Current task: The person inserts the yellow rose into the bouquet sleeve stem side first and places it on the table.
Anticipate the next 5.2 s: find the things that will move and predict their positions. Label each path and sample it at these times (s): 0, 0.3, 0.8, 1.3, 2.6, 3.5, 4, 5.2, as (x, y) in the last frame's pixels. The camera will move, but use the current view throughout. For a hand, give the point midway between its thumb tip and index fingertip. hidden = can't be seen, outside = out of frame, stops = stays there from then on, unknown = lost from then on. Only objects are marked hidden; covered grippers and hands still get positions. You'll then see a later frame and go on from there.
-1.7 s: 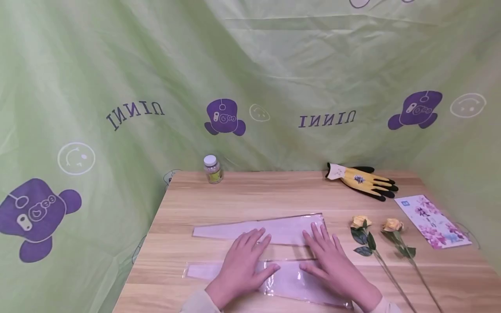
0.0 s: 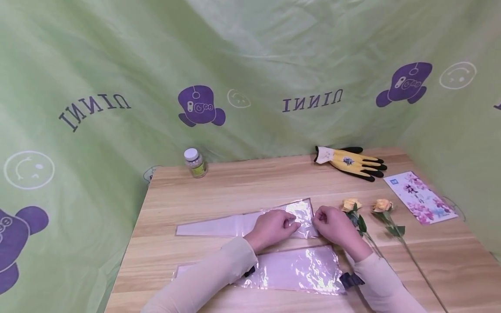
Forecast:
yellow rose: (366, 234) (366, 234) (366, 234) (366, 234) (366, 235) (362, 189) (358, 191) (334, 203)
left hand: (298, 227) (296, 231) (297, 220) (298, 213) stops
right hand: (316, 222) (313, 220) (306, 220) (301, 224) (366, 228) (372, 186) (366, 189) (346, 203)

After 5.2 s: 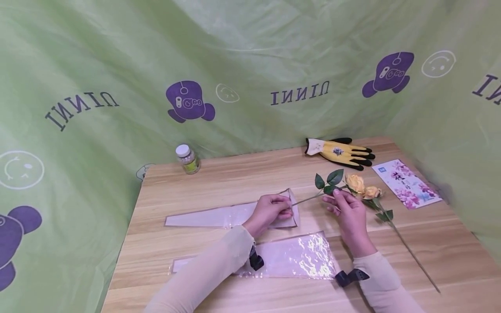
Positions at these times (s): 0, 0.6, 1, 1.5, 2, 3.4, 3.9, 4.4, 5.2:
clear pink bouquet sleeve: (236, 214) (236, 214) (238, 213) (240, 213) (240, 213) (242, 212) (242, 211) (242, 211) (242, 201)
yellow rose: (323, 193) (320, 195) (313, 197) (308, 198) (308, 199) (303, 199) (299, 201) (298, 199) (291, 195)
right hand: (335, 192) (334, 195) (327, 198) (320, 199) (319, 199) (314, 201) (310, 203) (327, 196) (318, 198)

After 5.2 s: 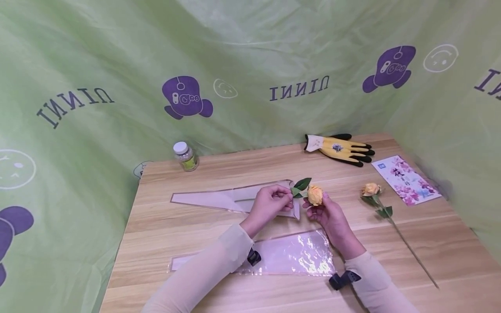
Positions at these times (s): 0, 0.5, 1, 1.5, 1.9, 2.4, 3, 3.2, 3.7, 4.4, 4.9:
clear pink bouquet sleeve: (240, 199) (241, 197) (243, 197) (245, 198) (246, 193) (246, 194) (242, 192) (244, 187) (243, 182) stops
clear pink bouquet sleeve: (266, 256) (266, 256) (266, 256) (266, 256) (266, 256) (266, 256) (266, 256) (266, 256) (266, 256) (251, 236) (249, 232)
yellow rose: (290, 193) (287, 193) (281, 193) (278, 194) (274, 192) (260, 191) (253, 189) (252, 183) (253, 179) stops
left hand: (293, 198) (294, 199) (294, 202) (298, 204) (298, 204) (298, 202) (296, 189) (297, 181) (299, 193) (284, 246) (283, 241)
right hand: (317, 196) (314, 198) (310, 201) (310, 203) (307, 204) (303, 200) (311, 196) (328, 199) (334, 215) (323, 233) (318, 229)

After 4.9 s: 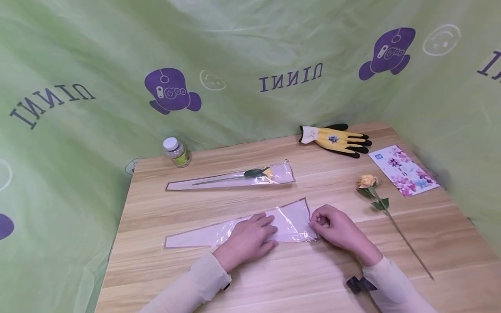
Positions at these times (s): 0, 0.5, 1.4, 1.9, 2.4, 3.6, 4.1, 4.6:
yellow rose: (385, 208) (385, 208) (385, 208) (385, 208) (385, 208) (360, 191) (358, 187) (343, 204)
left hand: (277, 238) (282, 226) (295, 221) (298, 223) (298, 224) (297, 222) (297, 221) (301, 222)
right hand: (312, 225) (308, 224) (303, 226) (327, 209) (389, 197) (369, 183) (375, 183) (356, 197)

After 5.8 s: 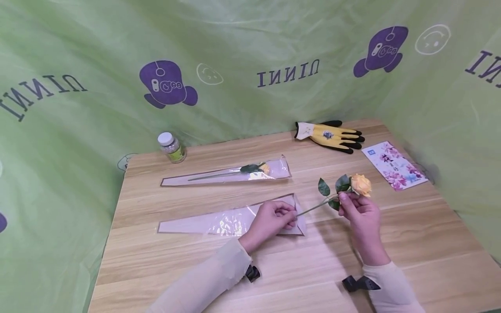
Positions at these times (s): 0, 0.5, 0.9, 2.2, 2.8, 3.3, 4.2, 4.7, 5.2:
yellow rose: (326, 201) (325, 201) (316, 203) (308, 204) (305, 204) (300, 204) (293, 202) (287, 200) (283, 201)
right hand: (343, 197) (340, 198) (329, 200) (322, 204) (318, 205) (314, 207) (323, 206) (318, 204) (315, 207)

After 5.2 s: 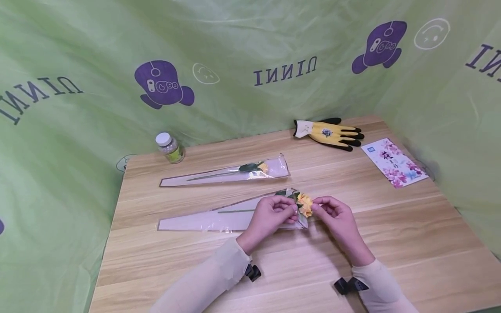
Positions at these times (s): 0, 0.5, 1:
yellow rose: (282, 200) (279, 201) (273, 207)

